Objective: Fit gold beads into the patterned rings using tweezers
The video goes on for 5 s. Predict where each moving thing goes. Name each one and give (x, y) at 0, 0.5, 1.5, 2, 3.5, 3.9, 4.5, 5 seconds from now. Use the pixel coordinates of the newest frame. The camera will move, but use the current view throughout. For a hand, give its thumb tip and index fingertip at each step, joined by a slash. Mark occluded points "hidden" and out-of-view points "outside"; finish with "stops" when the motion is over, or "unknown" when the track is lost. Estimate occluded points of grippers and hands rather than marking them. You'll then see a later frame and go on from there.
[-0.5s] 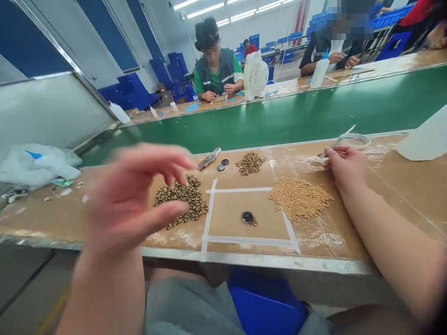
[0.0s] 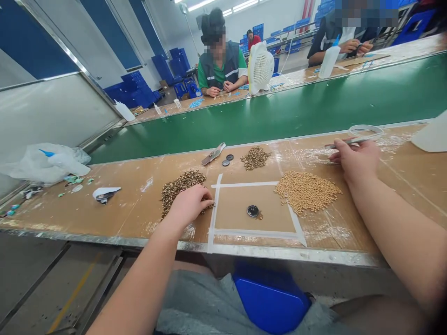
metal tweezers: (347, 143) (344, 138) (291, 156) (303, 147) (292, 159) (296, 151) (287, 144) (280, 149)
left hand: (211, 201)/(209, 203) (219, 183)/(215, 186) (261, 155)/(263, 156) (266, 158)/(268, 157) (260, 162)/(265, 161) (269, 158)/(271, 165) (263, 152)/(271, 164) (262, 152)/(266, 164)
right hand: (334, 143)/(338, 142) (335, 135)/(334, 141) (288, 154)/(283, 163) (303, 151)/(295, 143) (287, 160)/(289, 166) (297, 143)/(293, 152) (292, 136)/(286, 145) (287, 139)/(281, 148)

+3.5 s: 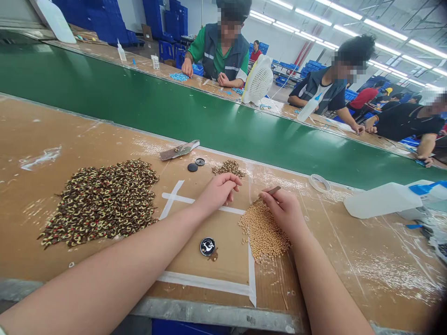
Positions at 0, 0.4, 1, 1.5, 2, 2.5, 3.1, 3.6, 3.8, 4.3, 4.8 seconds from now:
metal tweezers: (267, 195) (277, 190) (271, 180) (262, 181) (267, 181) (272, 181) (270, 181) (271, 181) (272, 182) (269, 186) (220, 221)
small patterned ring: hidden (247, 196) (247, 196) (240, 190) (240, 189) (243, 191) (243, 192) (243, 192) (243, 192) (241, 188) (243, 183)
left hand: (235, 186)/(240, 186) (248, 188)/(246, 196) (244, 180)/(247, 195) (244, 180)/(242, 194) (243, 179)/(238, 189) (245, 183)/(240, 193) (245, 183)/(240, 194) (246, 183)/(240, 195) (248, 186)/(241, 196) (244, 180)/(242, 188) (242, 183)/(241, 179)
right hand: (262, 194)/(261, 200) (281, 184)/(272, 189) (281, 175)/(269, 180) (274, 175)/(262, 180) (280, 175)/(263, 180) (283, 175)/(263, 181) (282, 174)/(263, 181) (281, 175)/(263, 182) (281, 176)/(262, 183) (278, 176)/(262, 188) (211, 218)/(223, 236)

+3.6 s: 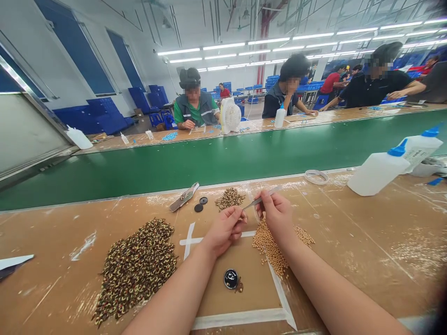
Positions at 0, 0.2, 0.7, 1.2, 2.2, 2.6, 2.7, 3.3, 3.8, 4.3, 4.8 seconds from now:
metal tweezers: (260, 198) (261, 198) (260, 202) (231, 249) (249, 217) (265, 196) (265, 197) (261, 198) (260, 199) stops
left hand: (241, 207)/(243, 218) (244, 209)/(244, 219) (240, 204)/(243, 212) (241, 207)/(240, 203) (241, 207)/(243, 203) (244, 209)/(243, 207) (245, 210)/(243, 208) (246, 212)/(240, 208) (246, 212)/(240, 208) (246, 212)/(238, 211) (245, 213)/(235, 213)
right hand: (263, 191)/(255, 201) (264, 191)/(256, 202) (262, 193)/(256, 206) (222, 249)/(239, 262) (247, 209)/(247, 223) (266, 188)/(262, 198) (266, 188)/(262, 198) (262, 190)/(259, 200) (261, 190)/(259, 201) stops

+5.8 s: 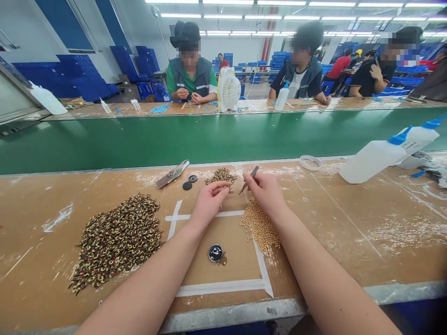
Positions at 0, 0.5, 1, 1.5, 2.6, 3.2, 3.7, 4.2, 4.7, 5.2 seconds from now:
left hand: (230, 189)/(231, 185) (227, 188)/(227, 188) (226, 197)/(225, 198) (229, 188)/(229, 191) (225, 182)/(228, 189) (226, 183)/(229, 186) (227, 184)/(231, 185) (227, 185)/(232, 185) (227, 186)/(233, 187) (228, 188)/(234, 183)
right hand: (245, 174)/(250, 188) (243, 180)/(248, 189) (245, 182)/(256, 193) (242, 180)/(249, 191) (240, 178)/(240, 181) (241, 176)/(240, 181) (240, 179)/(239, 183) (240, 178)/(239, 182) (241, 181)/(239, 185) (241, 183)/(240, 188)

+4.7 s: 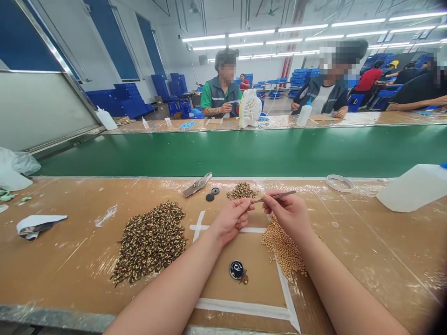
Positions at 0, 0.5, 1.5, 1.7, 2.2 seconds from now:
small patterned ring: (251, 202) (252, 204) (255, 210) (254, 212) (246, 217)
left hand: (252, 201)/(256, 202) (252, 203)/(258, 198) (256, 208)/(259, 198) (257, 210)/(259, 200) (240, 213)/(239, 215)
right hand: (265, 197)/(263, 201) (266, 199)/(264, 204) (271, 199)/(267, 207) stops

